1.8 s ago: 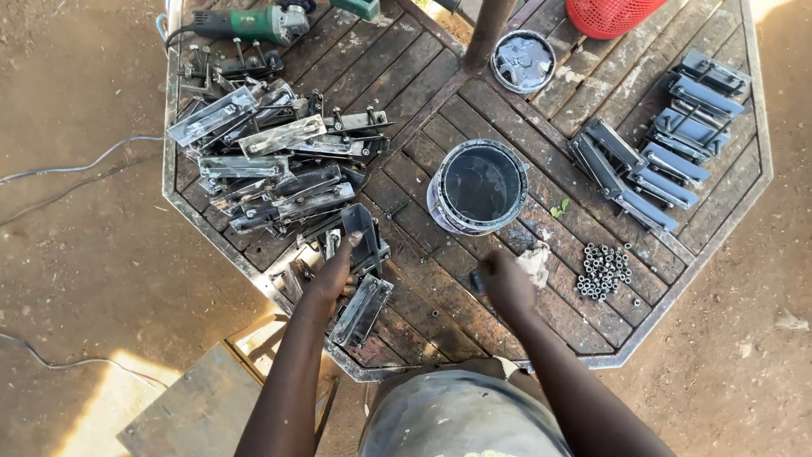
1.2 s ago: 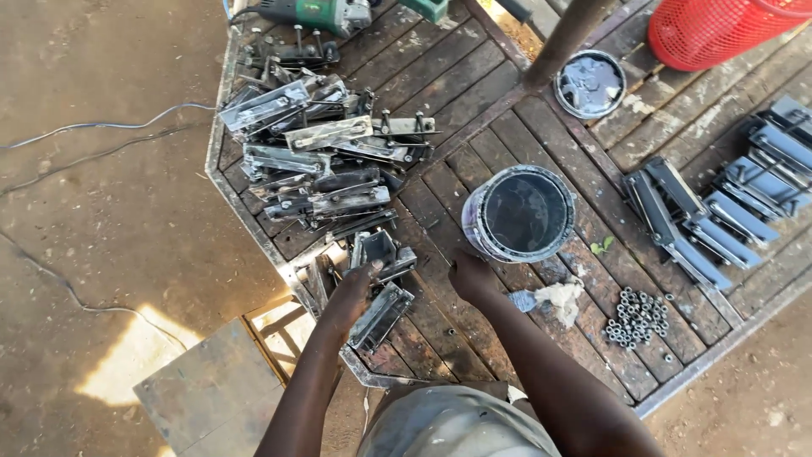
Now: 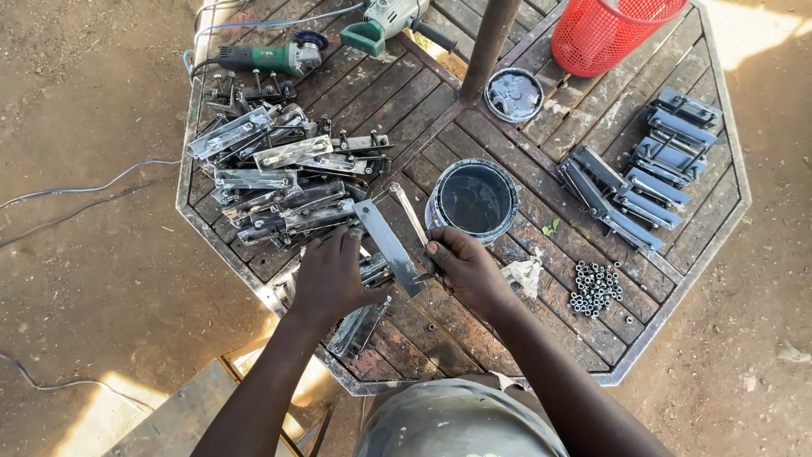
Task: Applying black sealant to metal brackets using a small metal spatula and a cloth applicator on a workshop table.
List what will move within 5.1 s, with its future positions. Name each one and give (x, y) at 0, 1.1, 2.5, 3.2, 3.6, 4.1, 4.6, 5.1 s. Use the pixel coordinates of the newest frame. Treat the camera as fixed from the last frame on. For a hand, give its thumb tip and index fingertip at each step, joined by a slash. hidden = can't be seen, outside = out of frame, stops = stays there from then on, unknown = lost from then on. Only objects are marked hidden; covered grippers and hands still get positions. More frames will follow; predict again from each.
grey metal bracket with bolts: (392, 244) (405, 281) (426, 299) (441, 299) (441, 298) (437, 305) (443, 320) (447, 323)
left hand: (395, 285)/(356, 232) (411, 298)/(373, 237) (416, 307)/(387, 244) (423, 303)/(396, 243) (424, 306)/(396, 243) (423, 314)/(396, 247) (430, 314)/(409, 252) (436, 334)/(418, 267)
right hand: (431, 244)/(422, 244) (442, 262)/(434, 259) (454, 276)/(445, 269) (463, 273)/(454, 267) (468, 267)/(459, 263) (454, 282)/(456, 262) (455, 285)/(452, 267) (438, 301)/(439, 281)

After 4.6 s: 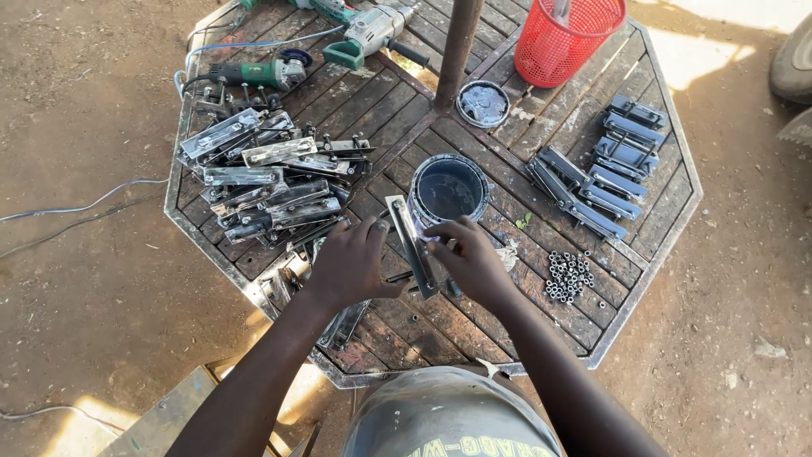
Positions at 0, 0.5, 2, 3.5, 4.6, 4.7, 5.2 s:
grey metal bracket with bolts: (411, 246) (418, 259) (595, 116) (571, 149) stops
shiny metal bracket with bolts: (348, 324) (348, 324) (348, 324) (351, 306) (402, 279) (403, 282) (400, 287)
left hand: (409, 280)/(387, 224) (415, 301)/(396, 239) (494, 308)/(470, 300) (350, 322)/(328, 315) (390, 268)/(388, 267) (390, 272)/(397, 277) (378, 267)/(384, 267)
right hand: (428, 246)/(426, 233) (415, 266)/(416, 253) (592, 132)/(601, 124) (468, 303)/(460, 295) (407, 286)/(419, 286) (404, 290)/(413, 289) (420, 274)/(412, 272)

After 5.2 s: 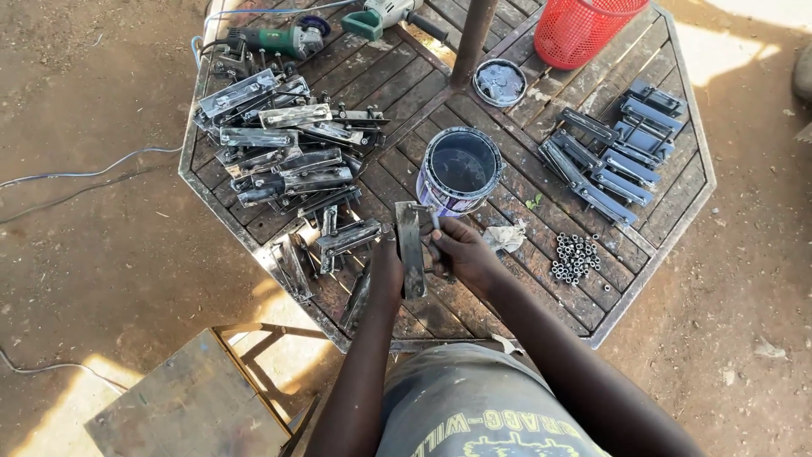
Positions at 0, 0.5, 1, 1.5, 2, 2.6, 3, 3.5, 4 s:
paint brush with rag-wrapped handle: (504, 237) (504, 237) (504, 237) (504, 237) (504, 237) (504, 237) (504, 237) (490, 243) (488, 251)
shiny metal bracket with bolts: (412, 249) (430, 236) (436, 237) (427, 246) (367, 254) (417, 240) (429, 249) (397, 264) (440, 273)
left hand: (393, 224)/(397, 228) (420, 231)/(429, 237) (430, 233)/(432, 240) (425, 245)/(425, 245) (354, 248)/(357, 246) (416, 236)/(423, 240) (406, 265)/(402, 259) (388, 287)/(377, 283) (435, 300)/(438, 310)
right hand: (434, 233)/(426, 232) (430, 248)/(440, 238) (444, 246)/(450, 243) (433, 234)/(431, 245) (420, 242)/(422, 243) (421, 219)/(423, 210) (442, 231)/(444, 233) (526, 223)/(522, 221) (511, 249)/(512, 234)

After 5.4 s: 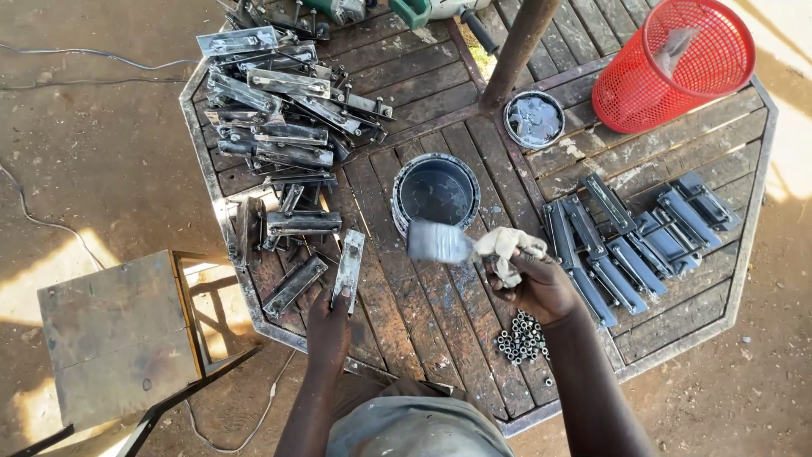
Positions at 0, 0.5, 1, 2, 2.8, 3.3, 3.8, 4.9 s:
paint brush with rag-wrapped handle: (475, 246) (496, 237) (515, 242) (434, 169) (449, 178) (472, 195) (501, 199) (503, 189)
shiny metal bracket with bolts: (348, 270) (351, 266) (347, 266) (338, 244) (342, 258) (345, 257) (384, 224) (405, 223)
left hand: (339, 287)/(337, 279) (341, 284)/(344, 279) (333, 287)/(338, 290) (334, 268)/(338, 278) (331, 280)/(336, 291) (331, 280)/(333, 294) (364, 253)/(365, 256) (394, 220)/(401, 218)
right hand: (511, 251)/(499, 248) (486, 274)/(493, 228) (512, 233)/(516, 219) (432, 180)/(449, 188) (452, 181)/(460, 193) (476, 189)/(476, 194) (503, 205)/(503, 202) (500, 182)/(497, 177)

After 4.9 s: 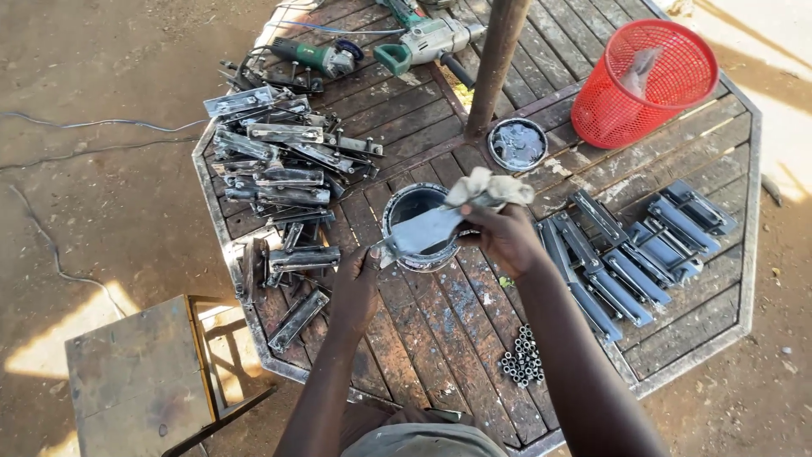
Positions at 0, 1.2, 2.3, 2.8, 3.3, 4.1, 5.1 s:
paint brush with rag-wrapped handle: (459, 211) (483, 205) (484, 201) (488, 212) (478, 220) (477, 222) (528, 197)
shiny metal bracket with bolts: (384, 251) (398, 235) (402, 240) (393, 229) (409, 224) (431, 221) (424, 236)
left hand: (372, 250)/(381, 247) (359, 248)/(371, 253) (370, 246)/(382, 248) (363, 250)/(367, 261) (375, 251)/(376, 259) (395, 245)/(394, 257) (388, 253)/(385, 267)
right hand: (459, 204)/(459, 201) (482, 201)/(483, 203) (486, 199)/(486, 195) (494, 216)/(491, 196) (486, 228)/(483, 197) (485, 221)/(481, 204) (530, 193)/(529, 198)

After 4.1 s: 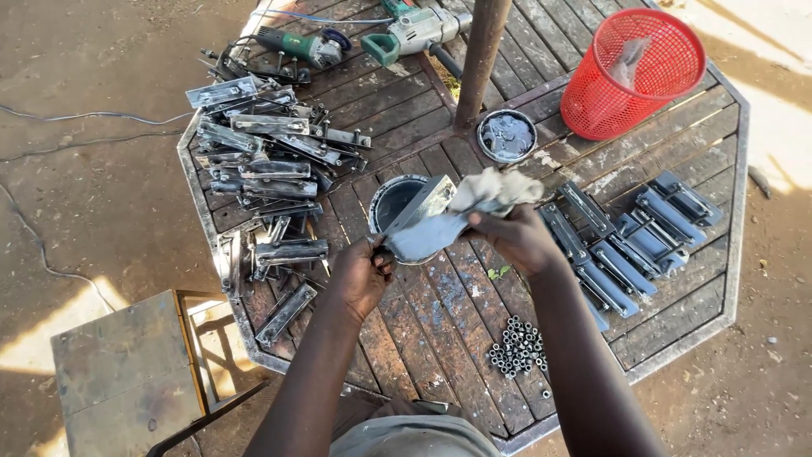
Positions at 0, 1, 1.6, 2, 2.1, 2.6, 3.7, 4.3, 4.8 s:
paint brush with rag-wrapped handle: (462, 213) (513, 188) (469, 254) (525, 211) (483, 243) (543, 207) (567, 218) (544, 229) (495, 223)
shiny metal bracket with bolts: (417, 213) (411, 228) (413, 222) (416, 226) (425, 223) (421, 232) (365, 254) (241, 261) (255, 369)
left hand: (381, 237)/(380, 249) (375, 246)/(371, 259) (374, 246)/(369, 261) (377, 247)/(374, 262) (387, 242)/(384, 257) (381, 252)/(379, 264) (331, 272)/(343, 272) (266, 304)/(255, 286) (223, 373)/(221, 394)
right hand: (469, 212)/(466, 196) (515, 184)/(515, 189) (463, 263)/(464, 249) (515, 212)/(513, 213) (481, 239)/(482, 231) (544, 207)/(543, 203) (567, 215)/(566, 220) (541, 226)/(539, 232) (491, 226)/(491, 226)

